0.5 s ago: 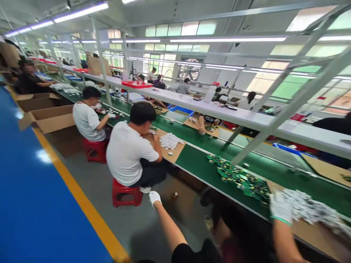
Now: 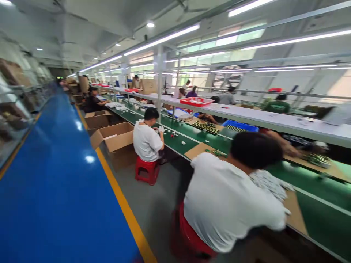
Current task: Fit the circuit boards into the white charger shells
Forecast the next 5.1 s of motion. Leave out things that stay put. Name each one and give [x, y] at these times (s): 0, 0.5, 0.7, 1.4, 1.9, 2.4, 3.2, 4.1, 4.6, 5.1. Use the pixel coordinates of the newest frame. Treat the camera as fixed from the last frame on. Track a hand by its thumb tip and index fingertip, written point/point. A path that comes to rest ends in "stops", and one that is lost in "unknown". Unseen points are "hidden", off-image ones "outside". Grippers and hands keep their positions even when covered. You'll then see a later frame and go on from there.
green circuit board with white cap: hidden [49, 169] [43, 145] [75, 118] [108, 115] [129, 113] [132, 115] [130, 108] [129, 109] hidden

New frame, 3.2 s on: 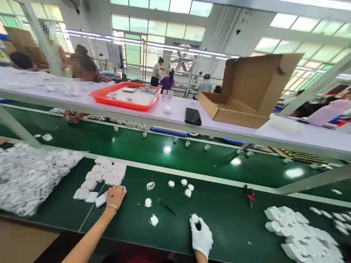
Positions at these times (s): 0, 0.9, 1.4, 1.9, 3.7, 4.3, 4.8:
green circuit board with white cap: [195, 218] [170, 199] [158, 198] hidden hidden hidden hidden
white charger shell: hidden [149, 185] [153, 194] [155, 197] [106, 148] [104, 145] [121, 158]
left hand: [124, 188]/[123, 189] [151, 191]/[150, 183] [156, 198]/[157, 190] [156, 198]/[158, 192] [93, 150]/[90, 147] [88, 147]/[85, 145] [93, 145]/[92, 143]
right hand: [192, 216]/[196, 216] [170, 203]/[174, 195] [160, 200]/[160, 197] [160, 203]/[159, 197] [139, 156]/[140, 148] [101, 146]/[102, 143] unknown

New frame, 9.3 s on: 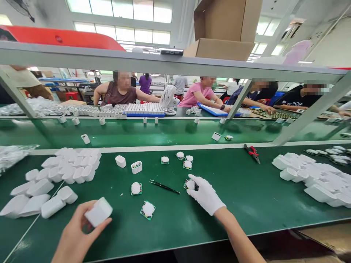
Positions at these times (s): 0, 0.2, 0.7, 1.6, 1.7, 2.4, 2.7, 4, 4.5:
green circuit board with white cap: [190, 186] [178, 175] [157, 171] [150, 182] [149, 184] hidden hidden hidden hidden
white charger shell: [99, 212] [133, 177] [138, 177] [139, 181] [139, 182] [140, 183] [140, 182] [145, 185] [148, 188]
left hand: [106, 214]/[96, 201] [137, 184]/[136, 167] [134, 173]/[140, 163] [145, 191]/[146, 170] [146, 192]/[147, 176] [145, 189]/[147, 176] [145, 188]/[147, 175] [150, 189]/[150, 174] [146, 188]/[150, 179]
right hand: [192, 189]/[188, 174] [179, 174]/[176, 171] [159, 176]/[160, 162] [153, 189]/[150, 176] [151, 190]/[150, 176] unknown

